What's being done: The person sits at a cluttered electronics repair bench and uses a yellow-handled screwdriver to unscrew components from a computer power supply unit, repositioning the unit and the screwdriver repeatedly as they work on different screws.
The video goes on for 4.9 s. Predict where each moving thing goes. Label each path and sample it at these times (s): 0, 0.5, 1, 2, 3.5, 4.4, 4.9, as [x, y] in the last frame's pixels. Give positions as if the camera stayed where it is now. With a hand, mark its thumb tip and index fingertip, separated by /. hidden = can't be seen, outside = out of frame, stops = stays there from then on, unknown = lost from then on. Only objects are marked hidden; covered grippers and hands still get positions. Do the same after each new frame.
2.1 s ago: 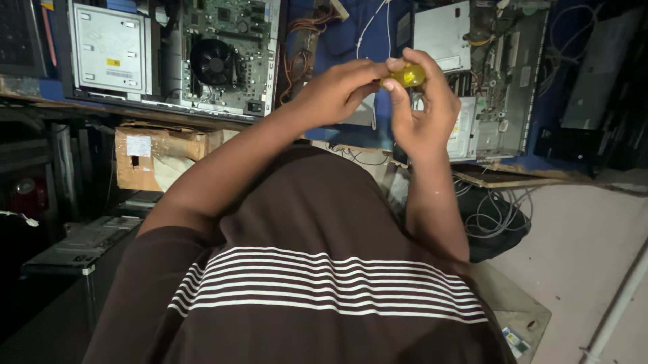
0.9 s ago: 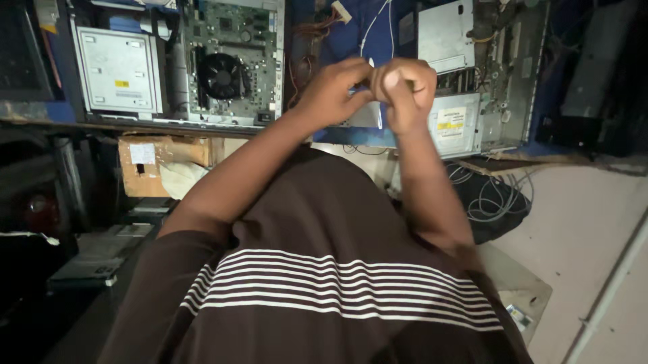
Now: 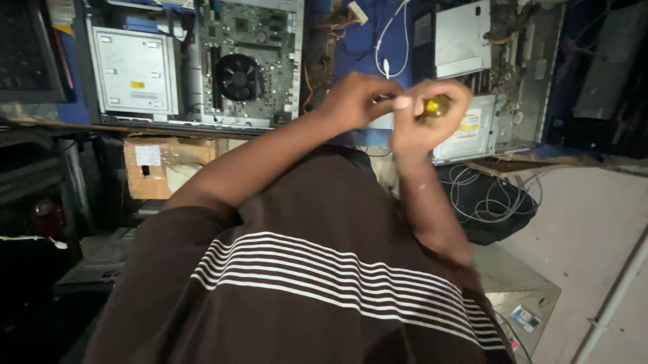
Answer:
yellow-handled screwdriver: [423, 105] [410, 94] [408, 93] [404, 91] [413, 96] [503, 102] [493, 130]
left hand: [399, 108]/[402, 94] [394, 102]/[396, 94] [392, 111]/[396, 103] [391, 96]/[398, 81] [361, 95]/[376, 85] outside unknown
right hand: [399, 94]/[432, 85] [425, 65]/[419, 77] [426, 114]/[434, 122] [425, 79]/[418, 79] [419, 104]/[441, 77] [522, 121]/[550, 105] [511, 146]/[538, 131]

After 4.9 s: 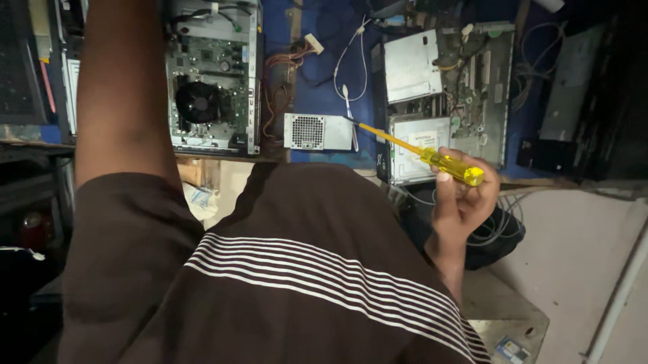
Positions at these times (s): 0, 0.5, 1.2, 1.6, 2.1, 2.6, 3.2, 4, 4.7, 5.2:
yellow-handled screwdriver: [427, 156] [411, 154] [317, 109] [316, 105] [309, 107] [284, 121] [280, 124] [272, 131] [289, 127] [285, 135]
right hand: [444, 172]/[469, 158] [429, 169]/[451, 156] [328, 115]/[331, 89] [327, 110]/[328, 84] [321, 115]/[316, 88] [305, 109]/[303, 121] [259, 108]/[282, 126] [288, 154]/[276, 122] [313, 153]/[280, 129] [312, 132]/[326, 143]

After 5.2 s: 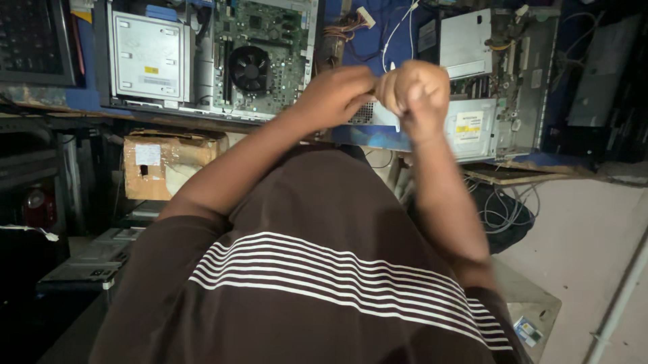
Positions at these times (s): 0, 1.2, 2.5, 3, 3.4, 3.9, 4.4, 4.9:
yellow-handled screwdriver: [374, 91] [385, 81] [468, 132] [472, 175] [466, 177] [443, 157] [413, 139] [408, 136]
left hand: [370, 101]/[372, 90] [366, 100]/[368, 71] unknown
right hand: [411, 86]/[411, 103] [422, 86]/[398, 66] [532, 167]/[533, 137] [542, 213]/[528, 181] [533, 220]/[513, 188] [532, 200]/[493, 172] [465, 149]/[440, 135] [452, 147]/[428, 134]

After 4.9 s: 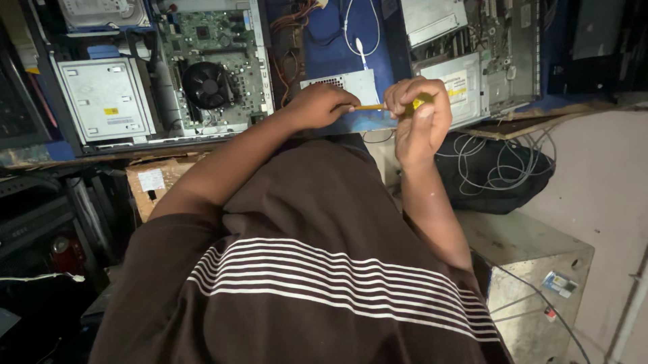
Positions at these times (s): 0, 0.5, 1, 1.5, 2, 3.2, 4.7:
yellow-handled screwdriver: [385, 106] [385, 106] [365, 114] [373, 102] hidden [392, 119] [400, 116]
left hand: [352, 111]/[359, 106] [349, 114]/[351, 108] [353, 122]/[362, 110] [360, 114]/[366, 107] [371, 112]/[372, 104] stops
right hand: [427, 108]/[407, 99] [416, 100]/[406, 95] [395, 123]/[388, 120] [389, 80]/[375, 106] [415, 101]/[416, 112] [375, 132]/[388, 111] [410, 109]/[396, 109]

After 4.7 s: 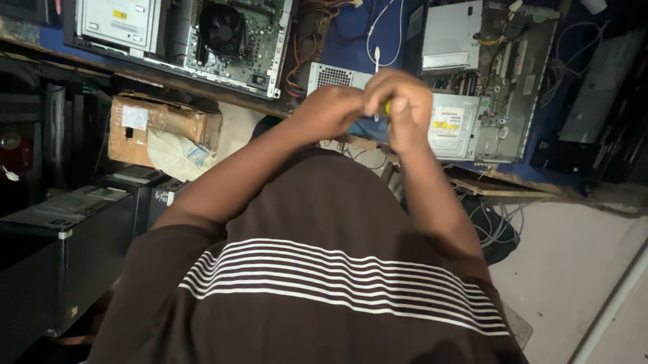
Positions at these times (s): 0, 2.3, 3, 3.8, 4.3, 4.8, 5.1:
yellow-handled screwdriver: [385, 107] [428, 126] [338, 76] [342, 70] [341, 103] [340, 103] [326, 81]
left hand: [360, 116]/[365, 108] outside [317, 100]/[323, 93] [320, 103]/[326, 97] [319, 107]/[323, 100] [324, 116]/[335, 105] [330, 108]/[339, 97]
right hand: [396, 99]/[384, 102] [496, 140]/[468, 125] [365, 67]/[338, 70] [360, 73]/[354, 56] [342, 106]/[342, 99] [332, 83]/[359, 111] [326, 84]/[341, 78]

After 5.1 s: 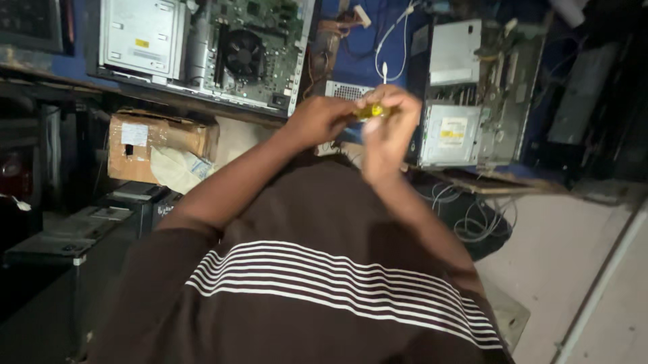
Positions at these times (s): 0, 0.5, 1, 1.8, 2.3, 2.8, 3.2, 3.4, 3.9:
yellow-handled screwdriver: [367, 111] hidden hidden hidden [353, 117] [362, 117] [369, 122] [370, 121] [379, 124]
left hand: [349, 124]/[357, 114] [347, 131]/[353, 122] [344, 127]/[346, 119] [341, 137]/[345, 130] [344, 121]/[346, 107] [350, 125]/[352, 110] [351, 124]/[351, 112] [345, 123]/[347, 112] [330, 119]/[334, 114]
right hand: [369, 115]/[377, 107] [375, 122]/[385, 141] [366, 129]/[367, 134] [352, 151]/[372, 158] [352, 126]/[367, 110] [377, 124]/[378, 103] [363, 126]/[372, 108] [360, 122]/[373, 103] [375, 130]/[379, 112]

